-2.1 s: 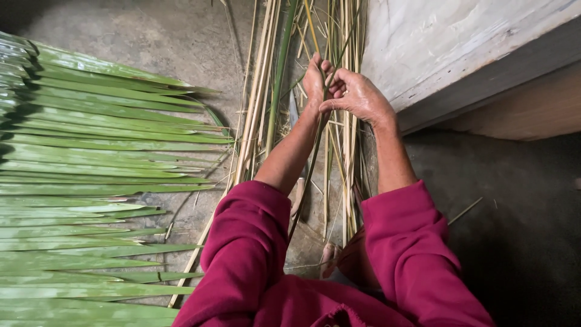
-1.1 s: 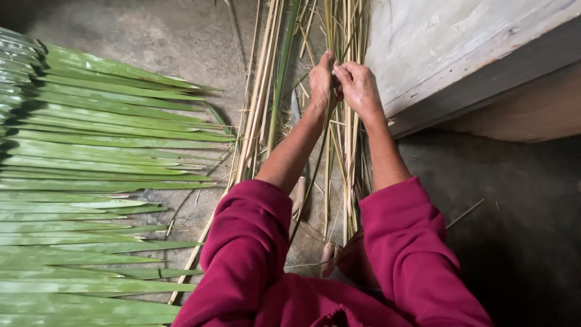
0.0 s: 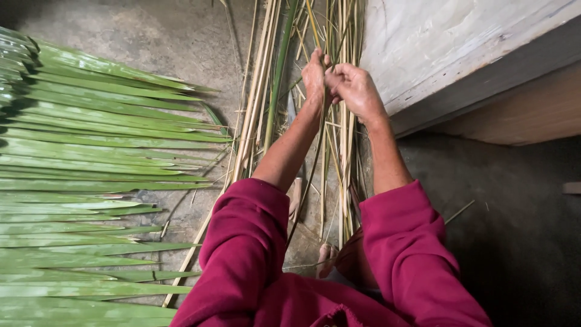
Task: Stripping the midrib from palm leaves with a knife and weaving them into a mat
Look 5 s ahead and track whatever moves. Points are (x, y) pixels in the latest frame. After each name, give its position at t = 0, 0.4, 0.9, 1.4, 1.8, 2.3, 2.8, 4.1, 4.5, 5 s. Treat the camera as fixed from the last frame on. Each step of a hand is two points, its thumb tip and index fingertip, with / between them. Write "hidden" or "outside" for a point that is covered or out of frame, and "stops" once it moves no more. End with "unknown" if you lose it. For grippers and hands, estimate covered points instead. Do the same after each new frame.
thin green palm midrib strip: (325, 93) (323, 92) (322, 91) (322, 91) (322, 87) (318, 82) (315, 87) stops
left hand: (317, 50)/(328, 61) (332, 53)/(337, 54) (318, 46)/(324, 60) (310, 52)/(320, 49) (322, 37)/(332, 47) (320, 45)/(330, 54) (316, 48)/(324, 57) (316, 52)/(326, 56) (309, 53)/(321, 58) (311, 42)/(321, 58)
right hand: (327, 80)/(328, 81) (318, 87)/(328, 70) (320, 101)/(326, 75) (320, 104)/(328, 86) (322, 81)/(326, 82) (320, 75)/(322, 77) (318, 77)/(318, 78) (317, 102)/(323, 77) stops

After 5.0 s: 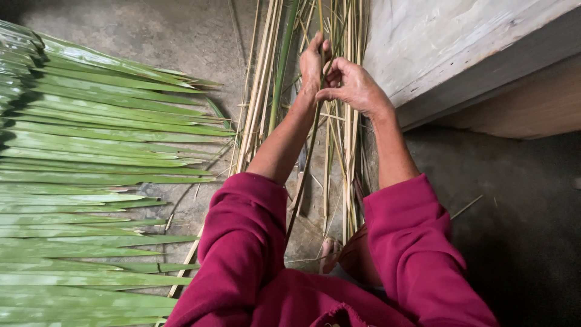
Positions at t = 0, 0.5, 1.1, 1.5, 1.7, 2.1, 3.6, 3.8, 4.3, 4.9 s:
left hand: (316, 35)/(326, 52) (313, 26)/(323, 41) (316, 39)/(323, 59) (315, 37)/(323, 54) (312, 38)/(320, 54) (318, 32)/(331, 54) (332, 36)/(341, 57) (321, 34)/(335, 50) (321, 32)/(327, 54) (314, 31)/(324, 50)
right hand: (320, 94)/(327, 78) (308, 92)/(319, 73) (316, 96)/(321, 73) (320, 92)/(329, 76) (321, 91)/(330, 77) (328, 71)/(329, 70) (331, 75)/(338, 71) (321, 104)/(329, 63) (325, 101)/(335, 70) (323, 98)/(330, 68)

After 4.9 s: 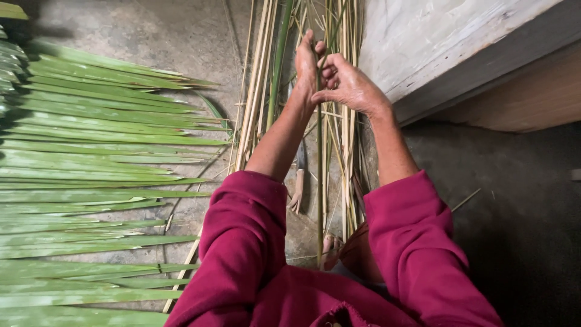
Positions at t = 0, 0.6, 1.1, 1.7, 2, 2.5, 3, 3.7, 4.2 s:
thin green palm midrib strip: (320, 74) (313, 70) (313, 73) (306, 73) (311, 73) (315, 70) (317, 69) (318, 72) (319, 74)
left hand: (304, 35)/(315, 53) (308, 34)/(320, 50) (309, 51)/(319, 61) (300, 44)/(311, 58) (307, 40)/(316, 56) (311, 39)/(315, 44) (313, 33)/(318, 57) (309, 37)/(316, 59) (303, 40)/(312, 59)
right hand: (315, 100)/(321, 71) (309, 96)/(316, 59) (303, 82)/(315, 55) (304, 101)/(312, 53) (308, 99)/(318, 54) (313, 95)/(320, 57) (311, 101)/(321, 65) (315, 100)/(324, 71) (315, 99)/(325, 80)

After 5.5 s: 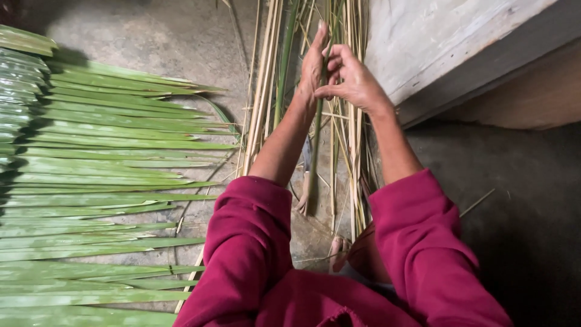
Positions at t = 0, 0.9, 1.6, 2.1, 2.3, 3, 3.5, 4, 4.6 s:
left hand: (318, 26)/(325, 34) (311, 35)/(317, 37) (307, 34)/(317, 59) (298, 34)/(311, 51) (307, 25)/(320, 47) (310, 35)/(331, 43) (297, 39)/(311, 53) (300, 26)/(312, 49) (324, 24)/(337, 47)
right hand: (319, 93)/(325, 58) (318, 101)/(322, 68) (322, 99)/(326, 72) (319, 96)/(325, 79) (314, 97)/(324, 76) (315, 108)/(327, 66) (314, 106)/(327, 78) (312, 112)/(316, 75) (317, 88)/(329, 50)

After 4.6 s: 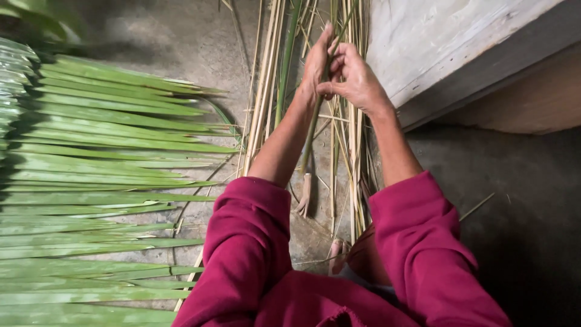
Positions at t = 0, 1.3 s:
thin green palm midrib strip: (328, 60) (323, 71)
left hand: (325, 26)/(339, 48) (309, 39)/(319, 57)
right hand: (318, 90)/(330, 52) (319, 97)/(327, 77)

